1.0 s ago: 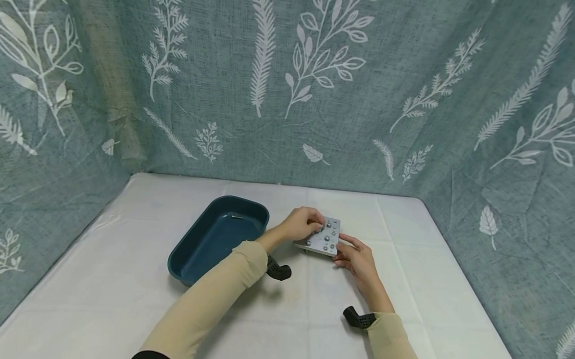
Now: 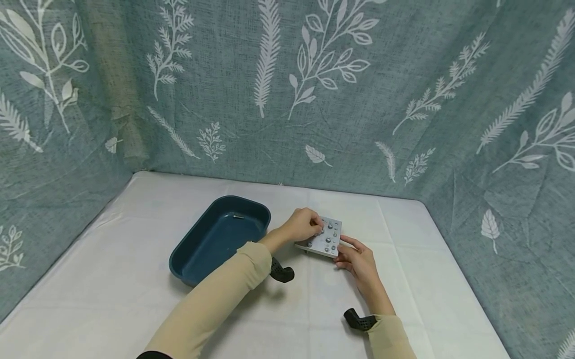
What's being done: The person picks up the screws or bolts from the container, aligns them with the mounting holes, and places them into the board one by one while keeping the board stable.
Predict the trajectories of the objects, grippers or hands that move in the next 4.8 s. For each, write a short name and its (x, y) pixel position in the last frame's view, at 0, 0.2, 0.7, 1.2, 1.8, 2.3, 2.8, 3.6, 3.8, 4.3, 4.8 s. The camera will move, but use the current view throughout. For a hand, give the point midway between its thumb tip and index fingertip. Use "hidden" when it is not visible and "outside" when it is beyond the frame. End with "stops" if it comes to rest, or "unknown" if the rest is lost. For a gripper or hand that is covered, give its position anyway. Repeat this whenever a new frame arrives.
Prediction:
small silver screw: (238, 216) (238, 216) (238, 216) (238, 216) (238, 216) (239, 217) (243, 221) (243, 216) (245, 213) (263, 204) (292, 205)
left hand: (310, 227) (309, 228) (255, 207) (234, 210) (228, 210) (229, 215) (231, 217) (232, 212) (234, 207) (252, 198) (283, 198)

